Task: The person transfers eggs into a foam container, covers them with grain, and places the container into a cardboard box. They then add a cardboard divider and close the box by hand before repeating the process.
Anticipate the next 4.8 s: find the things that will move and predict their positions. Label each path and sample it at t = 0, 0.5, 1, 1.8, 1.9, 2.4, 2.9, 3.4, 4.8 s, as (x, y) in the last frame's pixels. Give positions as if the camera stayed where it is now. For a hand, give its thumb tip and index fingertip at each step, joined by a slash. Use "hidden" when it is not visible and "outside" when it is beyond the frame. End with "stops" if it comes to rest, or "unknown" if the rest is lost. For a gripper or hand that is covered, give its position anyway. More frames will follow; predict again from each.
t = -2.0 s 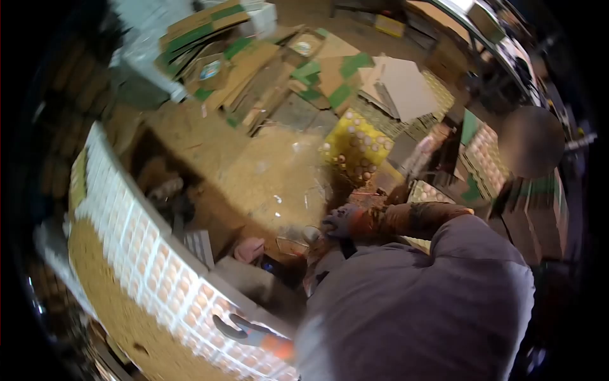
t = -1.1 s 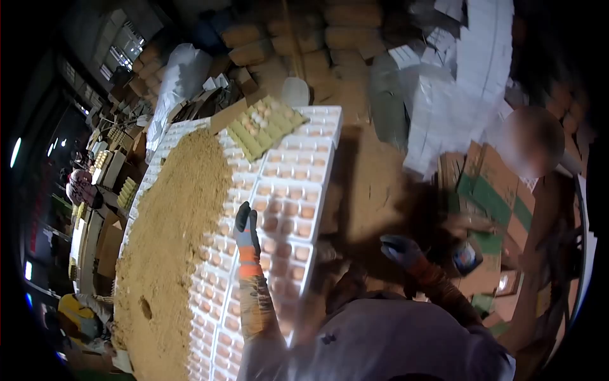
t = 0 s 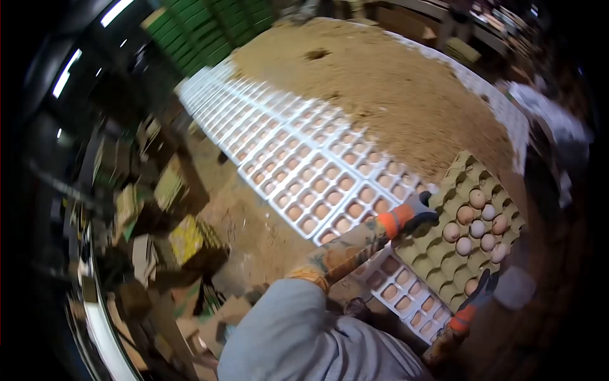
olive pulp egg tray: (462, 231) (220, 243) (187, 267) (194, 266) (199, 270) (199, 273) (198, 273) (189, 271) (192, 273)
brown egg: (472, 287) (244, 232) (183, 224) (190, 236) (190, 236) stops
large pale egg: (499, 252) (499, 252) (499, 252) (185, 233) stops
tan egg: (500, 224) (500, 224) (500, 224) (500, 224) (500, 224) (198, 266) (188, 250) stops
white egg: (489, 211) (489, 211) (489, 211) (489, 211) (489, 211) (489, 211) (489, 211) (180, 265) hidden
light brown egg: (477, 198) (477, 198) (477, 198) (477, 198) (477, 198) (477, 198) (477, 198) (477, 198) (191, 264)
left hand: (436, 216)/(436, 204) (216, 274)/(217, 268) (195, 293)/(193, 291) (197, 287)/(200, 285) (202, 290)/(205, 288) (206, 292)/(206, 288) (204, 289)/(205, 287) (194, 283)/(196, 283) (198, 288)/(199, 284)
right hand: (491, 277)/(497, 270) (244, 240)/(227, 223) (176, 222)/(175, 220) (177, 234)/(178, 231) (181, 236)/(182, 234) (182, 262)/(177, 263) (173, 258)/(170, 257) (180, 262)/(180, 261) (182, 261)/(181, 262)

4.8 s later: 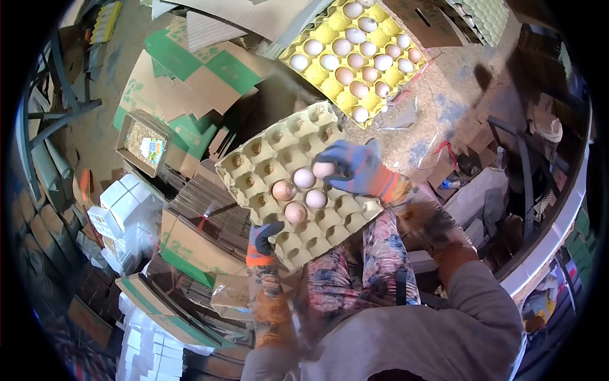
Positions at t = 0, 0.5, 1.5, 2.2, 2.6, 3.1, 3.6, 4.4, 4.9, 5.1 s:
olive pulp egg tray: (299, 186) (301, 191) (297, 182) (293, 181) (292, 182) (286, 185) (300, 191) (294, 186) (299, 184) (300, 185)
red plastic strap: hidden hidden hidden hidden hidden (395, 99) (395, 99) (421, 88) (426, 56) (401, 91)
white egg: hidden hidden hidden hidden hidden hidden (375, 104) (404, 106) (373, 38) (373, 38)
light brown egg: (324, 169) (351, 134) (393, 79) stops
white egg: (304, 178) (310, 180) (372, 104) stops
white egg: (316, 198) (316, 198) (323, 188) (329, 121) (331, 89) stops
brown egg: (296, 212) (296, 212) (296, 212) (296, 212) (300, 167) (310, 78) (316, 78) stops
left hand: (274, 224)/(282, 219) (276, 233)/(274, 219) (274, 222)/(279, 216) (278, 227)/(276, 219) (275, 220)/(279, 213) (279, 208)/(278, 200) (302, 224)/(297, 219) (301, 222)/(292, 215) stops
right hand: (330, 181)/(323, 161) (323, 195)/(317, 166) (338, 188)/(330, 171) (340, 97)/(349, 78) (300, 214)/(285, 195) (322, 91)/(335, 70) (377, 119)/(384, 110) (405, 99)/(416, 95) (411, 72)/(427, 66) (407, 96)/(418, 95)

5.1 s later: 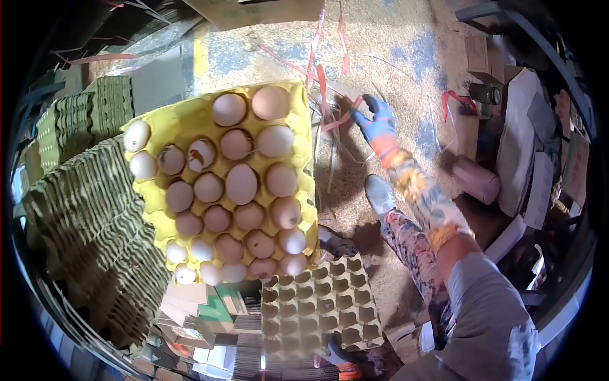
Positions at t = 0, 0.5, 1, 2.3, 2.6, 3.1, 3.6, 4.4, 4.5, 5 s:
small cardboard sheet: (419, 110) (422, 133) (425, 155) hidden hidden hidden hidden hidden hidden hidden
red plastic strap: (339, 116) (338, 105) (371, 128) hidden hidden hidden hidden hidden hidden hidden
right hand: (350, 117)/(362, 97) (366, 137)/(371, 123) (438, 152)/(440, 159) unknown

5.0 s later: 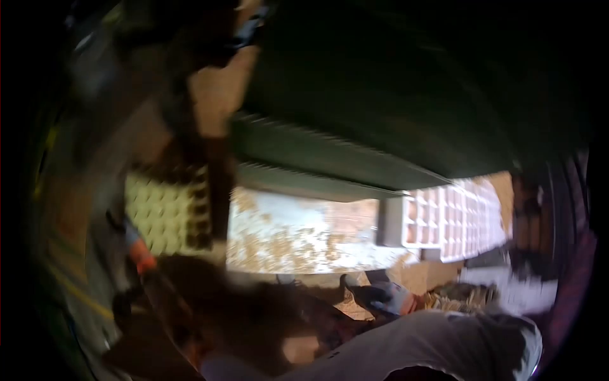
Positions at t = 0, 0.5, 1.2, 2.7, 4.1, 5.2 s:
left hand: (125, 219)/(116, 213) (431, 264)/(434, 246) (482, 270)/(495, 254) (507, 243)/(510, 237) (515, 243)/(518, 235) (472, 305)/(468, 309)
right hand: (372, 307)/(366, 290) (411, 294)/(405, 294) (449, 305)/(445, 302) (469, 306)/(466, 305) (506, 244)/(504, 243) (451, 247)/(449, 241)

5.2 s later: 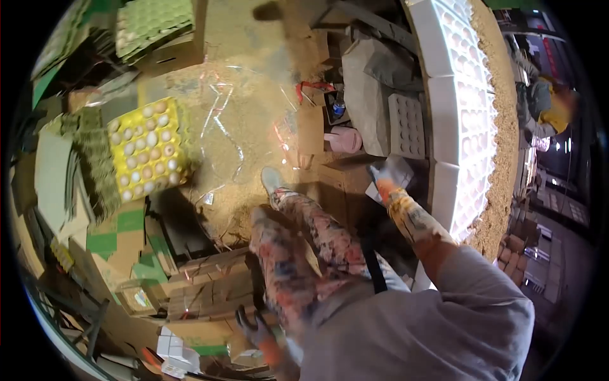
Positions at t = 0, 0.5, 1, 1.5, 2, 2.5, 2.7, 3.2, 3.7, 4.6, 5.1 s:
white foam tray with round holes: (406, 126) (392, 111) (375, 95) (542, 188) (494, 296) (516, 200) (530, 155) (515, 127) (532, 57) (511, 27) (507, 21)

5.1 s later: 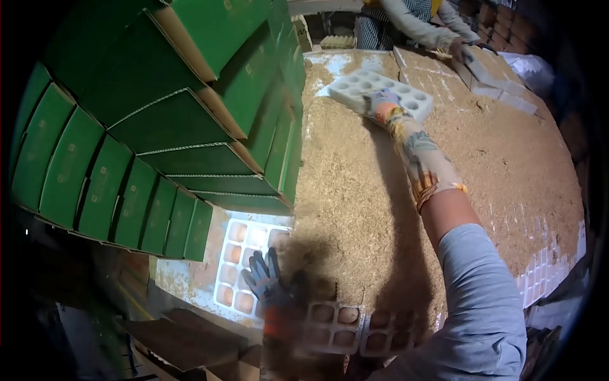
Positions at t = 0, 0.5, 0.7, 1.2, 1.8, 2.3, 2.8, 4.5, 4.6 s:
white foam tray with round holes: (379, 95) (368, 202) (431, 154) (512, 232) (344, 289) (371, 284) (272, 288) hidden hidden
left hand: (296, 274)/(269, 249) (289, 272)/(264, 253) (376, 307)/(359, 279) (334, 300)/(318, 278) (239, 275)/(223, 257) (252, 256)/(246, 231) (217, 304)/(208, 285) unknown
right hand: (372, 109)/(369, 100) (371, 222)/(357, 208) (415, 173)/(411, 154) (492, 241)/(503, 215) (301, 303)/(325, 268) (335, 293)/(360, 261) (246, 307)/(251, 275) unknown

